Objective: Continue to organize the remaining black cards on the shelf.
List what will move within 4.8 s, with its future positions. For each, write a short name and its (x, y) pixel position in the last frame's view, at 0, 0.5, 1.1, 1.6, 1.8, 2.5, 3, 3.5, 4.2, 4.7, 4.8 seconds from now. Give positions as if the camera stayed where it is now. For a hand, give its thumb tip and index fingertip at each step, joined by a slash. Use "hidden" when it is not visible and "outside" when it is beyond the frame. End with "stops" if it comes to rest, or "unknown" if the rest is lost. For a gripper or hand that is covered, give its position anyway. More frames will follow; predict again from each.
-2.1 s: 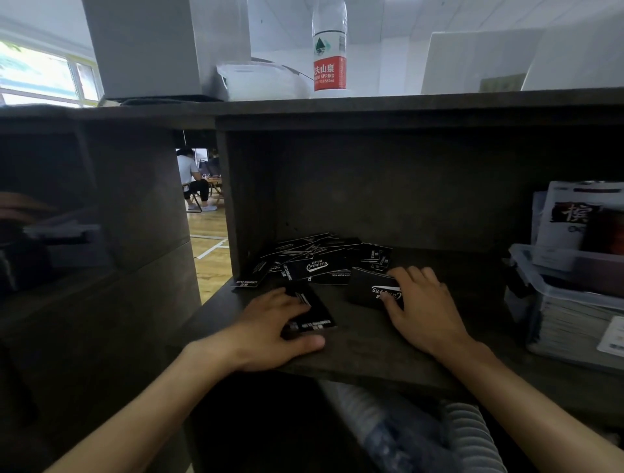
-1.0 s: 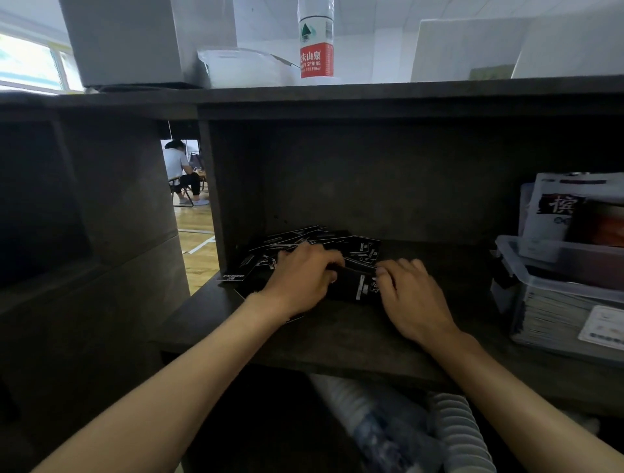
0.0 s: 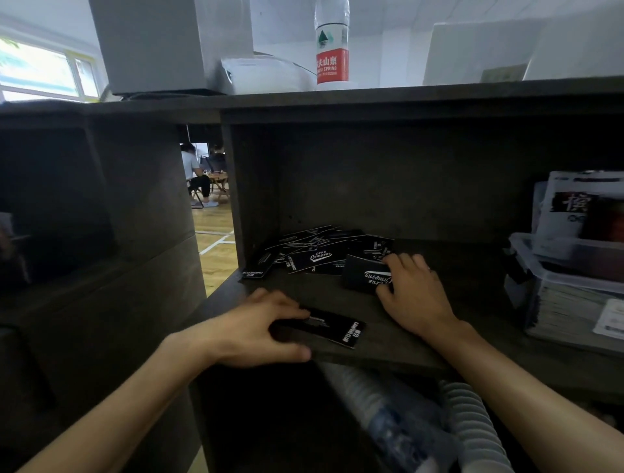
stack of black cards: (371, 275) (371, 277) (361, 278) (366, 279) (367, 280) (374, 277) (370, 275) (379, 269) (382, 268) (379, 273) (377, 273)
black card: (322, 325) (347, 283) hidden hidden hidden hidden hidden hidden hidden hidden hidden
black card: (258, 266) (258, 266) (256, 265) (300, 251) (321, 261) (348, 267) hidden hidden hidden hidden hidden
black card: hidden hidden hidden hidden hidden hidden (318, 256) (331, 286) (325, 257) (357, 273) hidden
left hand: (305, 346)/(315, 312) (331, 264)/(339, 243) (264, 273)/(260, 261) (300, 279)/(273, 205) (324, 285)/(290, 213) (340, 262)/(322, 208) (352, 277)/(360, 247) (326, 275)/(319, 259) (310, 253)/(303, 217) (345, 273)/(350, 257) (335, 269)/(349, 254)
right hand: (378, 280)/(382, 258) (384, 262)/(378, 265) (374, 272)/(378, 258) (376, 271)/(379, 259) (375, 272)/(379, 260) (371, 274)/(372, 260) (372, 281)/(375, 259) (385, 274)/(396, 258) (386, 273)/(396, 261) (380, 274)/(389, 254) (387, 275)/(388, 256)

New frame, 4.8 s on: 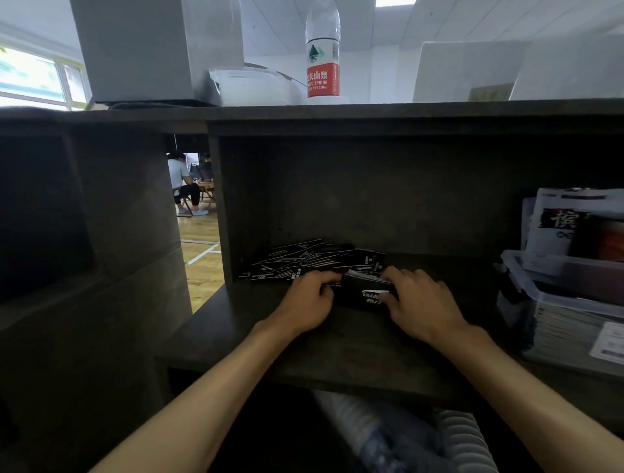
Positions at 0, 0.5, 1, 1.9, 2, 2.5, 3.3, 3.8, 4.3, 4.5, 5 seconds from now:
stack of black cards: (370, 291) (383, 287) (382, 286) (383, 288) (379, 286) (374, 289) stops
black card: hidden (345, 310) (319, 320) (357, 289) (365, 287) hidden hidden hidden hidden hidden hidden
black card: hidden (323, 280) (323, 280) (323, 280) (323, 280) (323, 280) (329, 305) (355, 292) hidden hidden hidden
left hand: (326, 286)/(340, 270) (343, 312)/(334, 304) (333, 327)/(329, 295) (350, 282)/(352, 266) (363, 287)/(357, 253) (341, 278)/(345, 261) (314, 284)/(321, 281) (348, 278)/(345, 287) (310, 303)/(299, 292) (298, 276)/(285, 258) (315, 284)/(310, 263)
right hand: (379, 293)/(381, 273) (392, 290)/(395, 271) (390, 290)/(394, 272) (384, 282)/(390, 276) (377, 283)/(387, 275) (379, 297)/(386, 275) (384, 292)/(388, 276) (377, 289)/(384, 272) stops

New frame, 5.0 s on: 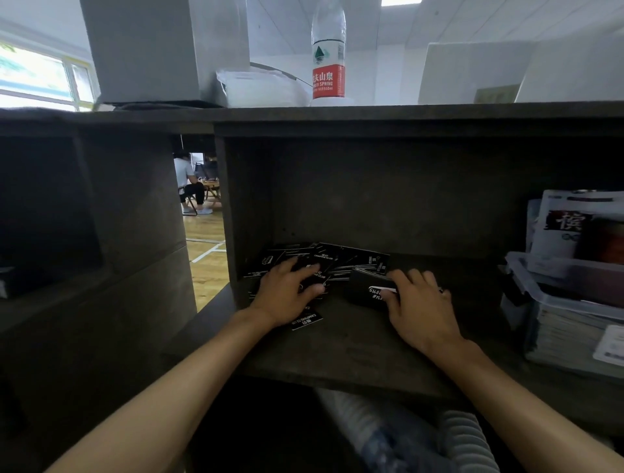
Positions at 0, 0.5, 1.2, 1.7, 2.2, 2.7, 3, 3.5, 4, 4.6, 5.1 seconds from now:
stack of black cards: (376, 290) (387, 294) stops
black card: (304, 278) (306, 283) (351, 293) hidden hidden hidden hidden hidden hidden hidden hidden
black card: hidden hidden hidden (306, 280) (369, 304) hidden hidden hidden hidden hidden hidden
black card: hidden hidden hidden hidden hidden hidden (302, 294) (342, 288) (364, 294) hidden hidden
black card: hidden hidden hidden hidden hidden hidden hidden hidden (283, 295) (302, 298) (310, 294)
left hand: (319, 284)/(314, 263) (285, 281)/(287, 273) (333, 275)/(331, 257) (301, 298)/(285, 277) (349, 281)/(362, 271) (322, 269)/(321, 258) (308, 288)/(293, 284) (330, 283)/(316, 246) (358, 295)/(346, 288) (290, 308)/(280, 287) (283, 281)/(287, 273)
right hand: (383, 289)/(388, 273) (396, 293)/(401, 277) (395, 294)/(401, 281) (399, 296)/(401, 277) (397, 286)/(399, 284) (394, 294)/(395, 282) (395, 292)/(396, 280) (393, 289)/(397, 281) (385, 300)/(394, 277) stops

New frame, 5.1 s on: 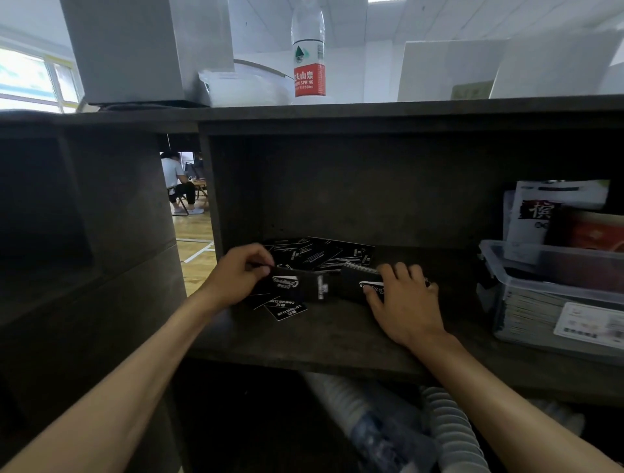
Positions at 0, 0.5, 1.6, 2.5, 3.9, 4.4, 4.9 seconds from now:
black card: (294, 285) (355, 283) hidden hidden hidden hidden hidden
black card: hidden (270, 282) (343, 291) hidden hidden hidden hidden
black card: hidden hidden hidden hidden (281, 283) (290, 290) (352, 288)
left hand: (270, 274)/(273, 266) (347, 274)/(352, 250) (342, 277)/(353, 268) (324, 273)/(320, 251) (281, 287)/(269, 283) (289, 273)/(287, 277) (354, 278)/(346, 250)

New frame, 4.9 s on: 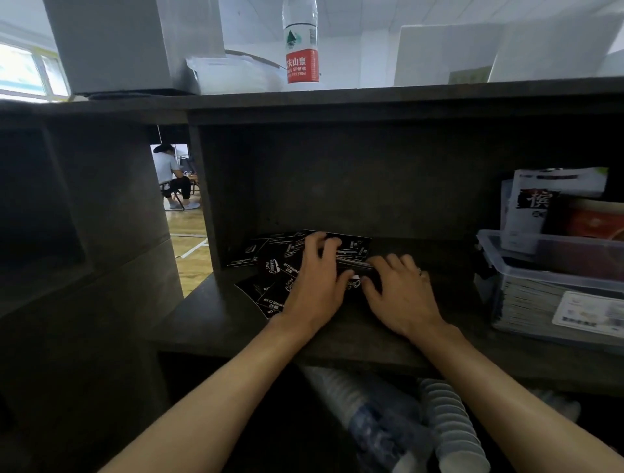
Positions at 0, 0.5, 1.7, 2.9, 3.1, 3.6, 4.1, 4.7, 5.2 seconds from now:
stack of black cards: (359, 276) (358, 276) (374, 269) (366, 270) (359, 269) (356, 274) stops
black card: hidden (302, 260) (328, 260) (357, 270) (352, 273) hidden hidden hidden hidden
black card: hidden hidden (268, 268) (268, 268) (268, 268) (271, 271) (290, 251) (342, 272) hidden
left hand: (350, 270)/(342, 242) (312, 272)/(299, 255) (324, 250)/(326, 245) (366, 275)/(350, 233) (341, 269)/(344, 238) (268, 273)/(258, 255) (288, 255)/(270, 217) (344, 275)/(331, 268) (271, 276)/(286, 262)
right hand: (361, 277)/(367, 259) (361, 282)/(368, 258) (379, 272)/(391, 254) (367, 278)/(367, 254) (369, 279)/(369, 252) (371, 278)/(374, 252) (379, 280)/(378, 249) (364, 274)/(372, 255) (362, 279)/(371, 259)

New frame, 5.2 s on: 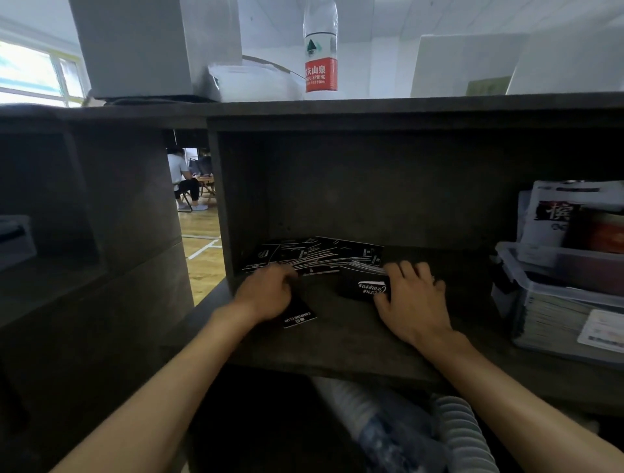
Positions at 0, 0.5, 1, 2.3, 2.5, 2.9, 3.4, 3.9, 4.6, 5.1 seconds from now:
black card: (292, 310) (326, 322) (350, 316) (367, 290) hidden hidden hidden hidden hidden hidden
black card: hidden hidden hidden hidden hidden (347, 245) (353, 249) (365, 212) (317, 273) (314, 296)
left hand: (284, 284)/(300, 270) (316, 316)/(314, 295) (331, 309)/(328, 296) (355, 300)/(365, 251) (353, 296)/(361, 254) (361, 280)/(369, 254) (343, 243)/(340, 232) (343, 215)/(351, 211) (299, 266)/(291, 264) (302, 302)/(303, 295)
right hand: (377, 289)/(386, 269) (370, 287)/(373, 262) (369, 283)/(372, 262) (371, 296)/(371, 263) (365, 294)/(375, 259) (372, 288)/(379, 256) (370, 287)/(377, 257) (371, 285)/(381, 256) stops

